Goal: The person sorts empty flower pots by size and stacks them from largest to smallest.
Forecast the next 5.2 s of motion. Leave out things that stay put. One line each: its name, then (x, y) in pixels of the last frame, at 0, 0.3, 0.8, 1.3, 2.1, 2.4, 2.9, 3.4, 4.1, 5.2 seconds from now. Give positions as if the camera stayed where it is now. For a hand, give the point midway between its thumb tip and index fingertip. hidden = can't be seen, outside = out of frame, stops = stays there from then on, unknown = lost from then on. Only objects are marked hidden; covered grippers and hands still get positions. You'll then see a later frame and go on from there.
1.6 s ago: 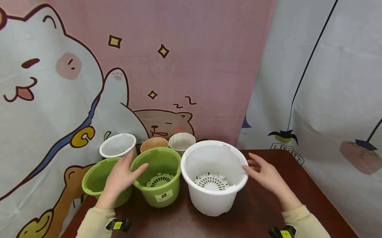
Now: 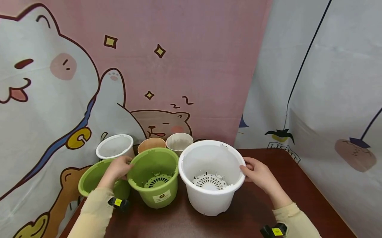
larger green flower pot with label: (154, 178) (154, 178) (153, 178) (151, 174) (144, 150) (143, 137) (158, 126) (182, 127) (200, 138) (209, 159)
left hand: (137, 166) (137, 165) (135, 167) (130, 165) (118, 144) (115, 134) (130, 121) (156, 118) (175, 126) (189, 143)

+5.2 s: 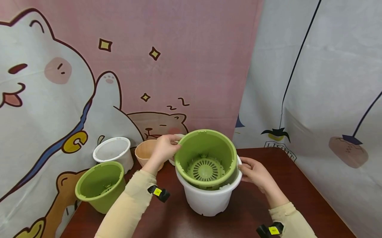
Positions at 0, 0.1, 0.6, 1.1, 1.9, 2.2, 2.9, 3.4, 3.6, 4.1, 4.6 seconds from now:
larger green flower pot with label: (205, 159) (206, 161) (209, 163) (210, 164) (209, 164) stops
left hand: (185, 144) (186, 145) (190, 149) (191, 149) (191, 147) (192, 146) (182, 145) (177, 151) (175, 154) (165, 159) (151, 161)

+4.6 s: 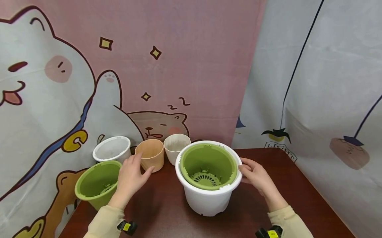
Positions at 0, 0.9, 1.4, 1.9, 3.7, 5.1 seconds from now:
left hand: (151, 161) (115, 157) (94, 161) (81, 168) unknown

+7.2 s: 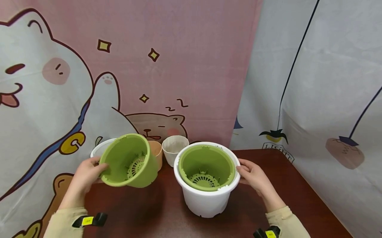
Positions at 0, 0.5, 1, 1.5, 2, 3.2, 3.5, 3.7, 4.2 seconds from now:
smaller green flower pot: (129, 161) (136, 151) (145, 142) (155, 136) (166, 133) (196, 143) (199, 147) (202, 150) (204, 155)
left hand: (113, 165) (120, 153) (128, 143) (137, 136) (149, 133) (180, 138) (184, 141) (186, 143) (189, 146)

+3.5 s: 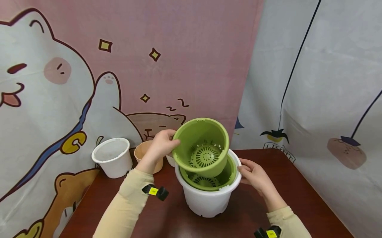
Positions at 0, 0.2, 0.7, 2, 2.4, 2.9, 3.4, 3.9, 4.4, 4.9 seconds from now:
smaller green flower pot: (201, 147) (203, 150) (205, 154) (209, 162) (210, 164) (209, 164) (209, 164) (208, 166) stops
left hand: (185, 141) (187, 142) (191, 146) (194, 156) (194, 157) (192, 156) (193, 155) (192, 151) (187, 146) (183, 148)

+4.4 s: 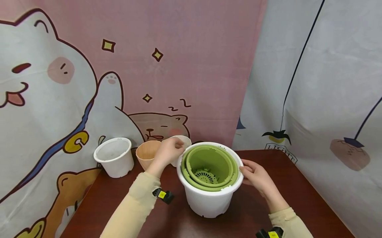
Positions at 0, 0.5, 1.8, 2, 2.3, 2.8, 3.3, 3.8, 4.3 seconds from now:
left hand: (189, 146) (184, 149) (165, 159) (161, 160) (151, 161) (137, 161) (127, 157) stops

